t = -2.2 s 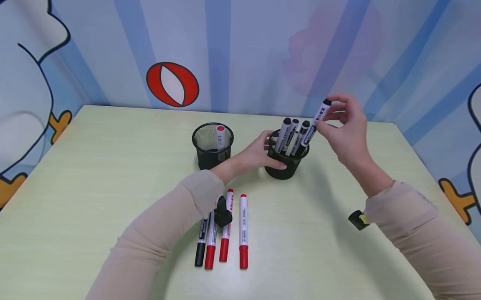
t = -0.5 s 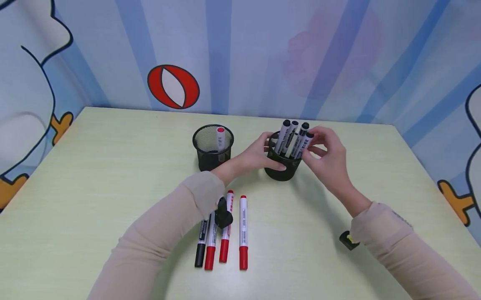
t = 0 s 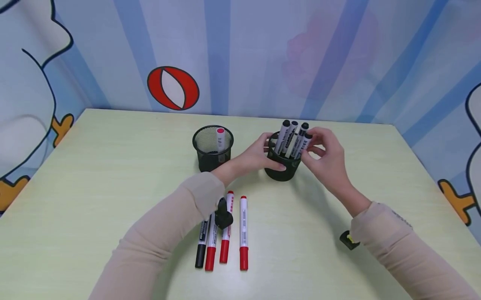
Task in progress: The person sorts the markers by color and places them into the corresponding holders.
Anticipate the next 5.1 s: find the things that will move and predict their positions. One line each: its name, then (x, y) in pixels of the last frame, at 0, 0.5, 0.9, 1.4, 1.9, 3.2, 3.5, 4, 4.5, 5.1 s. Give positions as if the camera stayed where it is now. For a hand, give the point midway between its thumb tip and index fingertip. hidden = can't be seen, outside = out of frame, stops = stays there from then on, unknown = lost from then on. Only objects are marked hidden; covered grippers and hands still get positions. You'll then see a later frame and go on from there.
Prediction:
black-capped white marker: (301, 150) (301, 150) (299, 149) (277, 145) stops
right hand: (300, 142) (300, 143) (300, 143) (300, 144) (301, 147) (301, 168) (294, 174) (281, 184) (273, 185) (259, 187)

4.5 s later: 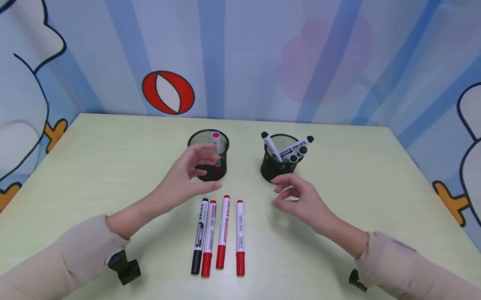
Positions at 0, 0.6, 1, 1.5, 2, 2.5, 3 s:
red-capped white marker: (240, 238) (240, 238) (240, 238) (240, 238) (240, 238) (247, 238) (251, 199)
left hand: (219, 163) (196, 146) (201, 147) (205, 150) stops
right hand: (270, 189) (255, 191) (246, 193) (240, 199) (235, 204) (239, 203) (247, 169)

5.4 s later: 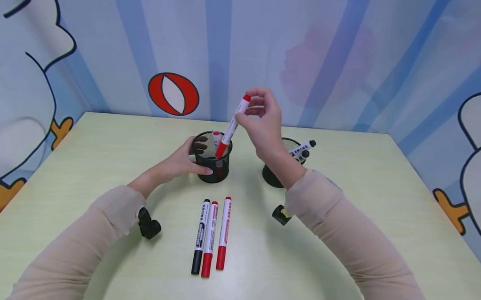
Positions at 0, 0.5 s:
red-capped white marker: (232, 127) (227, 141)
right hand: (241, 106) (232, 124)

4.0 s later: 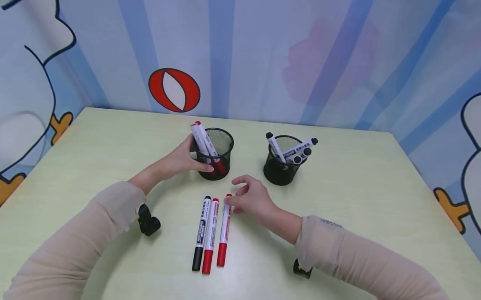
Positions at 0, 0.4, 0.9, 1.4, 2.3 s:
red-capped white marker: (225, 230) (224, 230) (230, 230) (237, 229) (241, 201)
right hand: (229, 188) (225, 194) (226, 199) (231, 197) (238, 169)

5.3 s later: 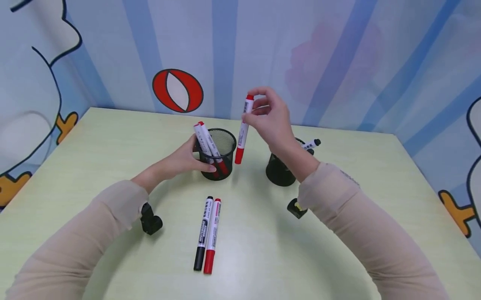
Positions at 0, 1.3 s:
red-capped white marker: (244, 129) (236, 113)
right hand: (244, 108) (237, 94)

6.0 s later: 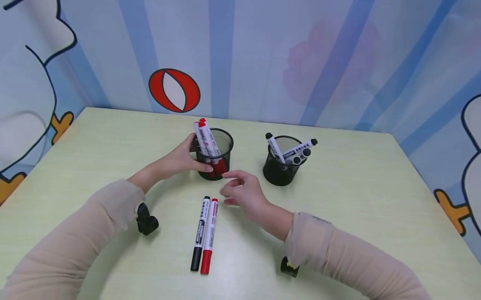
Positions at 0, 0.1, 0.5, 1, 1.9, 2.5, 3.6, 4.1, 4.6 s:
red-capped white marker: (210, 236) (210, 236) (210, 236) (210, 236) (217, 235) (220, 232) (224, 206) (228, 187) (230, 168)
right hand: (223, 179) (223, 182) (220, 189) (215, 199) (213, 204) (215, 202) (223, 175) (228, 158) (231, 142)

